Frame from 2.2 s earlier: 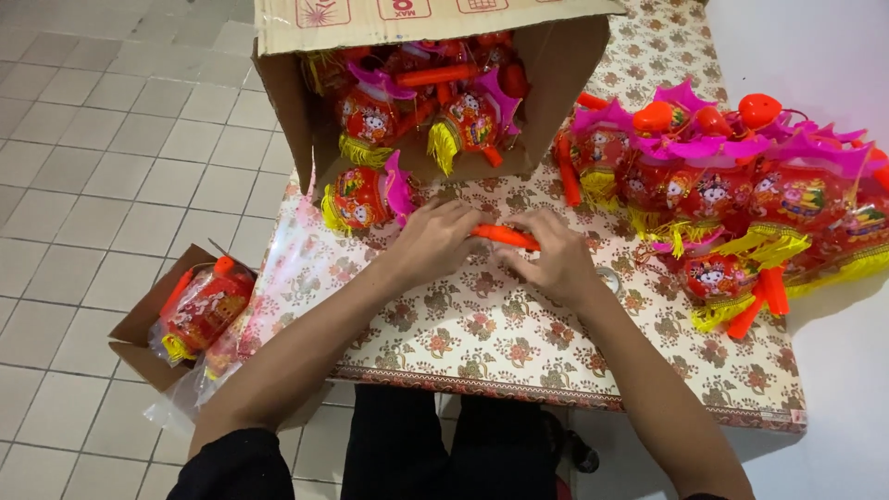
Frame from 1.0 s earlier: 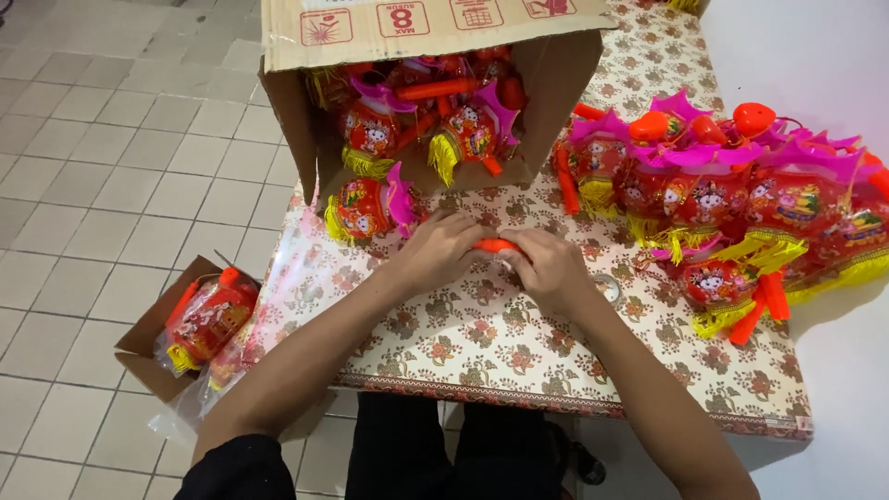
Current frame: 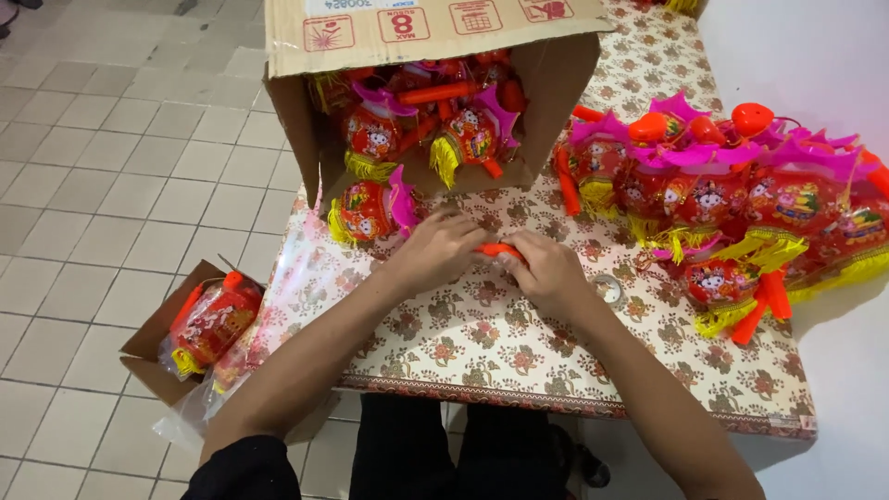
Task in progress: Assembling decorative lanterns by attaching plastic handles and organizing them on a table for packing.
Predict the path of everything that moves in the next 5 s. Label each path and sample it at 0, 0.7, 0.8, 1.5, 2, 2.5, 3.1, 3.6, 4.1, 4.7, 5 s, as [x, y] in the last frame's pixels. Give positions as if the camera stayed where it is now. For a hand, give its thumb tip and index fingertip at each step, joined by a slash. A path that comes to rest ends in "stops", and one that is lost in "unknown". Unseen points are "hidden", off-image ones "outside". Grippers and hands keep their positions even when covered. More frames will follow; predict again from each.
red lantern with pink top and yellow tassel: [368, 211] [408, 232] [427, 226] [471, 226] [472, 228] [472, 228] [471, 225] [428, 203] [412, 209] [392, 206] [392, 206]
orange plastic handle: [504, 251] [532, 226] [538, 233] [567, 210] [554, 218] [547, 219] [542, 212] [547, 218] [527, 228] [512, 256] [508, 253]
left hand: [491, 266]/[482, 248] [446, 187]/[437, 155] [432, 178]/[415, 143] [443, 215]/[450, 207] [455, 206]/[458, 196] [453, 213]/[448, 208] [457, 197]/[458, 193] [439, 231]/[438, 188] [413, 234]/[428, 181] [498, 256]/[499, 238] [501, 258]/[489, 239]
right hand: [498, 259]/[501, 252] [537, 220]/[528, 224] [540, 218]/[533, 219] [578, 202]/[555, 202] [564, 206]/[540, 212] [542, 222]/[550, 224] [547, 219]/[528, 223] [538, 233]/[536, 221] [529, 237]/[520, 240] [505, 259]/[504, 255] [503, 261]/[505, 246]

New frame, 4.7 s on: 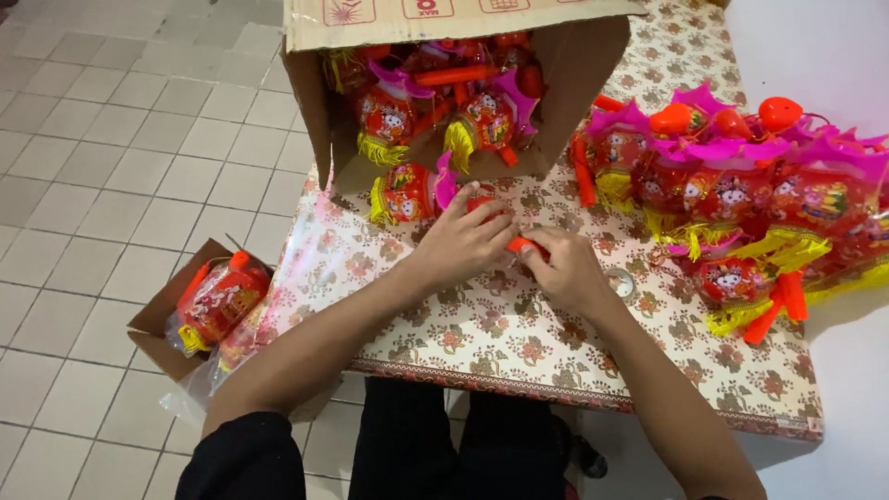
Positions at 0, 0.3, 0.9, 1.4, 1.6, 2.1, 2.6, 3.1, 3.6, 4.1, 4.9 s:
orange plastic handle: [526, 247] [522, 243] [527, 242] [526, 241] [525, 240] [521, 242] [521, 240] [529, 242] [610, 217] [661, 285] [662, 287]
pair of blue batteries: hidden hidden hidden hidden hidden hidden hidden [516, 236] hidden hidden [617, 273]
left hand: [512, 247]/[515, 228] [515, 248]/[504, 229] [518, 247]/[501, 229] [513, 243]/[499, 228] [516, 244]/[503, 228] [515, 244]/[493, 236] [517, 252]/[508, 224] [507, 221]/[490, 223] [520, 245]/[509, 230] [522, 272]/[532, 245] [521, 278]/[540, 250]
right hand: [519, 249]/[517, 245] [517, 252]/[518, 237] [514, 254]/[515, 231] [516, 254]/[516, 232] [516, 251]/[511, 235] [515, 251]/[510, 241] [513, 251]/[516, 233] [514, 250]/[520, 232] [591, 207]/[584, 200] [644, 288]/[647, 275] [643, 286]/[649, 280]

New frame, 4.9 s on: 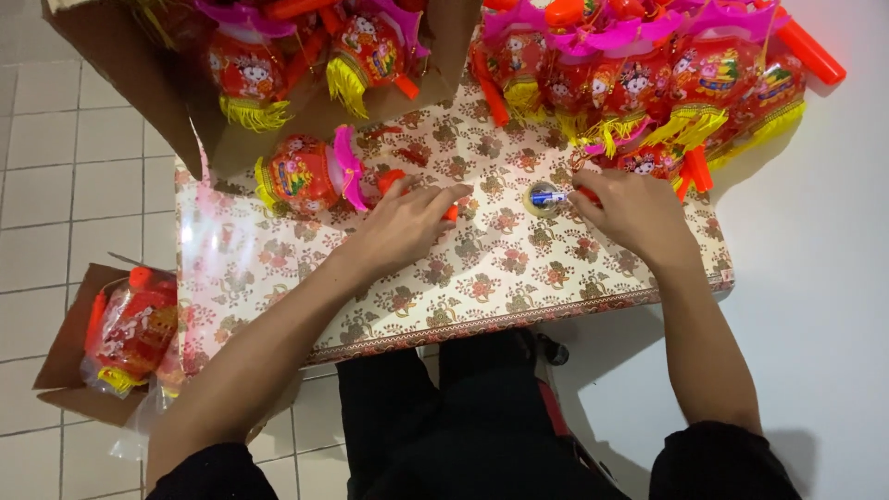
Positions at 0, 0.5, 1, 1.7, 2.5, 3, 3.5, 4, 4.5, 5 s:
orange plastic handle: [589, 194] [563, 200] [595, 180] [426, 154] [436, 182] [432, 191] [435, 171] [438, 146] [434, 144] [437, 156]
left hand: [455, 223]/[467, 189] [455, 223]/[468, 191] [452, 208]/[457, 183] [418, 170]/[417, 143] [431, 191]/[426, 174] [433, 202]/[434, 182] [426, 186]/[422, 162] [418, 172]/[412, 141] [410, 166]/[404, 132] [416, 172]/[404, 156]
right hand: [573, 198]/[576, 190] [555, 221]/[558, 194] [591, 196]/[602, 170] [423, 159]/[431, 142] [435, 194]/[436, 174] [434, 194]/[452, 185] [445, 165]/[438, 147] [473, 124]/[474, 117] [470, 120]/[473, 140] [457, 140]/[461, 159]

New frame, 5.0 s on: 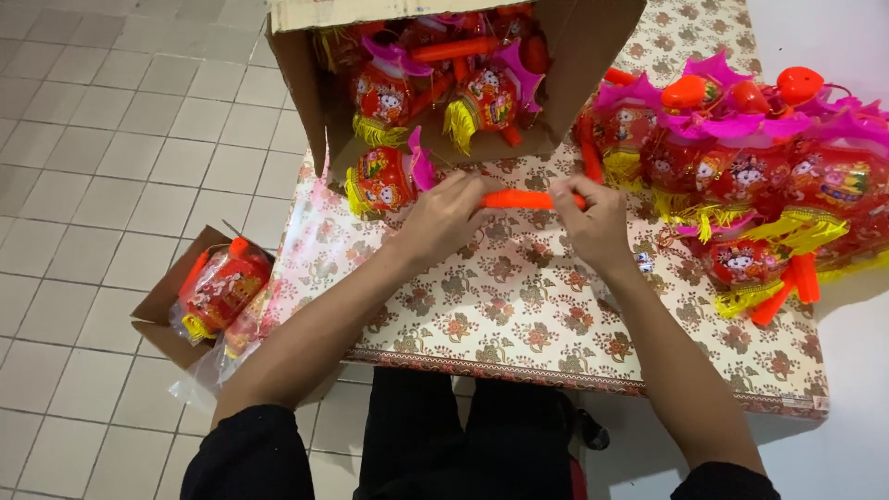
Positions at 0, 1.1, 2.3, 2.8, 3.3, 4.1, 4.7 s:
red lantern with pink top and yellow tassel: [385, 179] [385, 179] [454, 181] [500, 198] [492, 184] [506, 201] [487, 179]
orange plastic handle: [525, 200] [520, 231] [537, 174] [562, 159] [560, 170] [552, 156] [527, 146]
left hand: [502, 211]/[495, 194] [502, 227]/[503, 228] [475, 219]/[443, 166] [516, 209]/[486, 152] [514, 217]/[478, 167] [507, 227]/[497, 170] [492, 205]/[486, 150]
right hand: [548, 190]/[547, 208] [521, 221]/[513, 236] [549, 209]/[556, 190] [533, 202]/[540, 196] [530, 213]/[531, 215] [536, 189]/[540, 172] [541, 197]/[527, 220]

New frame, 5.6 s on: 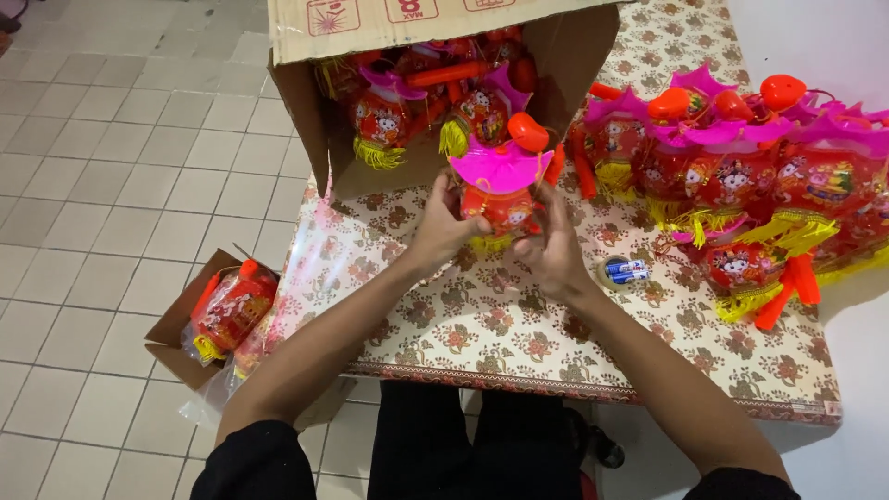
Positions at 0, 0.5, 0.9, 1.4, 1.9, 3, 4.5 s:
red lantern with pink top and yellow tassel: [500, 200] [521, 200] [540, 186] [550, 185] [556, 187] [554, 219] [556, 206]
orange plastic handle: [556, 164] hidden hidden hidden hidden hidden [468, 179]
left hand: [491, 239]/[472, 173] [482, 192]/[488, 183] [479, 192]/[483, 195] [480, 193]/[489, 218] [494, 214]/[495, 213] [490, 212]/[484, 196] [470, 194]/[466, 176]
right hand: [511, 249]/[524, 181] [524, 227]/[545, 179] [548, 215]/[568, 172] [554, 211]/[578, 162] [571, 211]/[596, 153] [587, 240]/[593, 182] [606, 215]/[583, 194]

